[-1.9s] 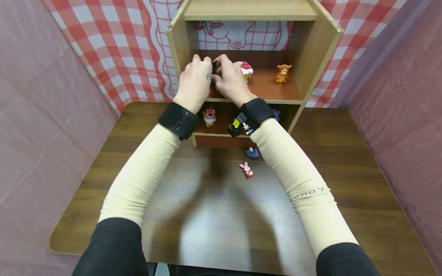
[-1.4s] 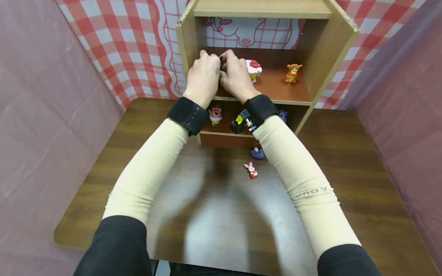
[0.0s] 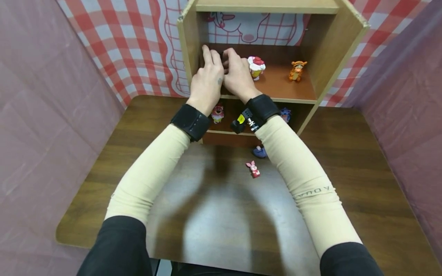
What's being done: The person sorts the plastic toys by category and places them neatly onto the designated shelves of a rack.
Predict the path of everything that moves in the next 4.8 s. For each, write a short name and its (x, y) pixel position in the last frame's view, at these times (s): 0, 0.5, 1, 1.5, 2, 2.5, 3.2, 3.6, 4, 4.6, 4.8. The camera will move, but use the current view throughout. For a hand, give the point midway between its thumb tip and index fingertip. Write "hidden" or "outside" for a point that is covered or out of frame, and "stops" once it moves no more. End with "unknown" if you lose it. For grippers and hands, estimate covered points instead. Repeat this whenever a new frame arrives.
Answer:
left hand: (219, 61) (221, 60) (226, 61) (236, 84) (247, 100) (266, 121) (287, 155) (288, 156) (288, 157) (286, 159) (286, 160)
right hand: (224, 65) (224, 65) (230, 67) (264, 86) (288, 110) (300, 128) (297, 154) (293, 155) stops

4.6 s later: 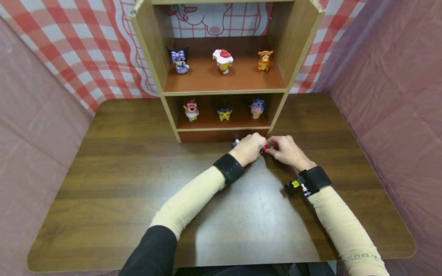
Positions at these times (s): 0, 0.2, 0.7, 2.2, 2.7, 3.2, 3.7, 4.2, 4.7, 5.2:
blue, white and red Doraemon figurine: (264, 149) (263, 149) (260, 145) (260, 145) (260, 145) (260, 142) (258, 136) (261, 129) (262, 120) (263, 114)
left hand: (264, 150) (263, 151) (260, 147) (260, 146) (261, 148) (262, 142) (261, 136) (262, 127) (264, 119) (265, 112)
right hand: (268, 147) (268, 147) (265, 143) (264, 145) (263, 145) (263, 141) (262, 137) (266, 128) (268, 119) (268, 113)

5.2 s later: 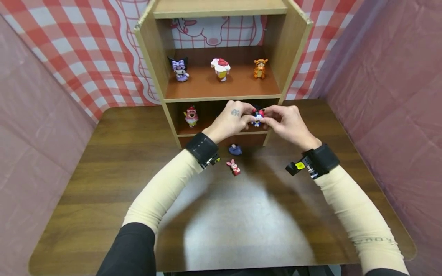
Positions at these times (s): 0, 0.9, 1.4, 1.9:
blue, white and red Doraemon figurine: (258, 117) (261, 103) (261, 90) (263, 72)
left hand: (261, 116) (265, 103) (264, 91) (266, 73)
right hand: (265, 118) (267, 102) (268, 89) (271, 70)

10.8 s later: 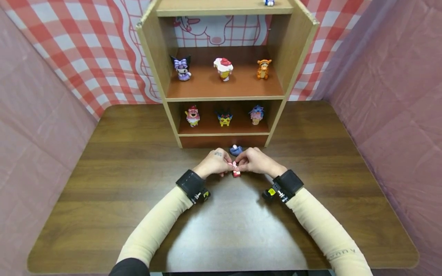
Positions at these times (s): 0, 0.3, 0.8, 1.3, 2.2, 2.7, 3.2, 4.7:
pink Piglet figurine: (235, 169) (233, 168) (231, 163) (230, 162) (228, 150) (228, 142) (226, 132) hidden
left hand: (237, 168) (238, 166) (234, 160) (233, 165) (232, 151) (232, 142) (231, 134) unknown
right hand: (239, 167) (238, 166) (235, 163) (234, 165) (233, 151) (234, 141) (233, 132) unknown

